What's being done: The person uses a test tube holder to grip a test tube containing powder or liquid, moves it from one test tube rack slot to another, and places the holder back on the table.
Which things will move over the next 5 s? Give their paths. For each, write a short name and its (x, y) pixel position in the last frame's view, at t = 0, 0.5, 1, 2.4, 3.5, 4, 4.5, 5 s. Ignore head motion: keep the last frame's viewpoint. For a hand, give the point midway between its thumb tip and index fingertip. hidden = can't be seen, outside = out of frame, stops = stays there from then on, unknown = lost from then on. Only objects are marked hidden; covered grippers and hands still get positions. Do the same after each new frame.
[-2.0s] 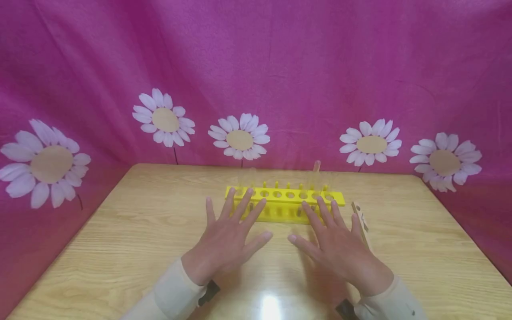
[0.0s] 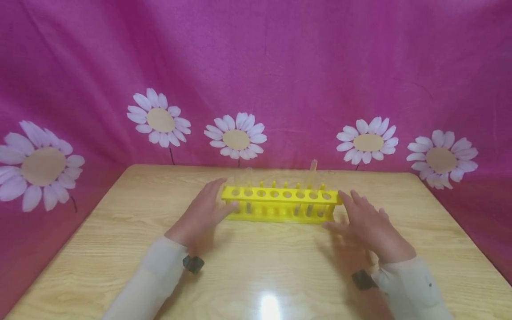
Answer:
wooden test tube holder: (356, 216) (356, 216) (356, 216) (359, 220) (357, 221) (358, 221) (355, 217) (353, 202)
right hand: (331, 206) (338, 206) (345, 203) (360, 222) (359, 224) (357, 226) (360, 226) (355, 216)

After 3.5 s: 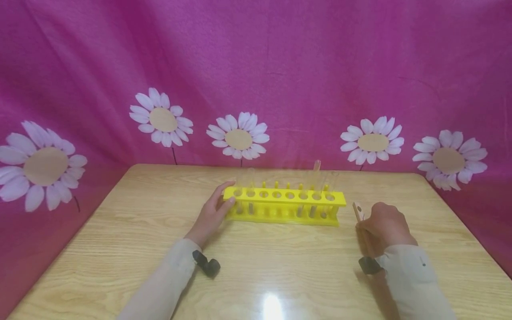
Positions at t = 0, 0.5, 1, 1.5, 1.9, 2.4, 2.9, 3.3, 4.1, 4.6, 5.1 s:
wooden test tube holder: (362, 225) (363, 225) (360, 220) (358, 205) (360, 195) (362, 185) (364, 177) (365, 172) (352, 170) (339, 174) (330, 178)
right hand: (364, 225) (361, 227) (364, 227) (359, 217) (362, 202) (366, 191) (368, 182) (368, 179) (355, 179) (344, 184) (338, 189)

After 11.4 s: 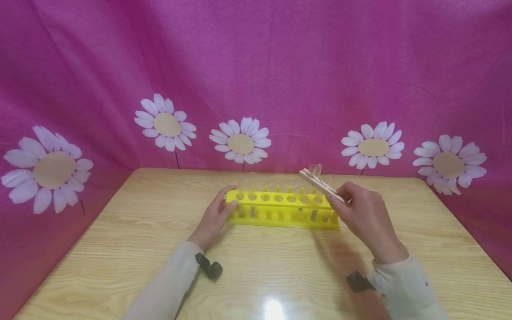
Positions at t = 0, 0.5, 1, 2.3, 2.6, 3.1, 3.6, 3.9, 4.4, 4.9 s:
wooden test tube holder: (323, 185) (325, 181) (327, 178) (323, 175) (322, 176) (319, 180) (316, 184) (314, 187) (313, 191) (310, 195)
glass test tube with dark powder: (306, 188) (308, 182) (309, 177) (305, 174) (303, 176) (301, 180) (299, 185) (297, 189) (295, 194) (292, 198)
right hand: (331, 196) (332, 194) (333, 190) (329, 188) (328, 189) (327, 192) (324, 196) (323, 198) (321, 202) (319, 205)

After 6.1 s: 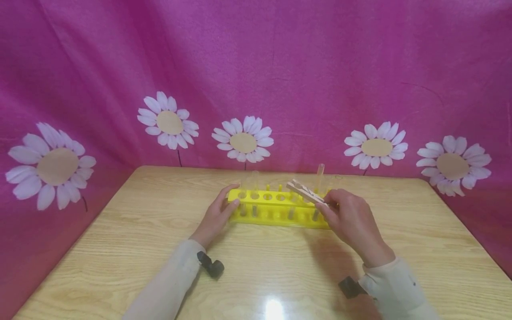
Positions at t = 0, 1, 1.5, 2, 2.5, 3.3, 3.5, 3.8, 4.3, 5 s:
wooden test tube holder: (310, 194) (315, 186) (319, 182) (324, 177) (327, 176) (338, 173) (341, 172) (347, 170) (356, 170) (363, 178)
right hand: (320, 206) (324, 199) (328, 195) (332, 190) (334, 187) (342, 179) (345, 176) (350, 175) (360, 173) (369, 181)

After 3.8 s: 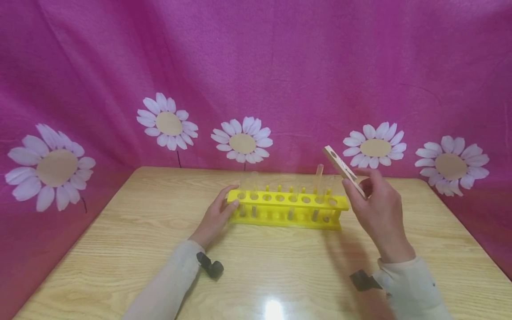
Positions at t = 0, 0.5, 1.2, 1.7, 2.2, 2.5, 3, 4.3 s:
wooden test tube holder: (346, 171) (355, 171) (362, 178) (361, 187) (361, 196) (359, 201) (359, 206) (358, 212)
right hand: (348, 175) (358, 174) (368, 182) (365, 191) (365, 202) (363, 206) (362, 210) (360, 218)

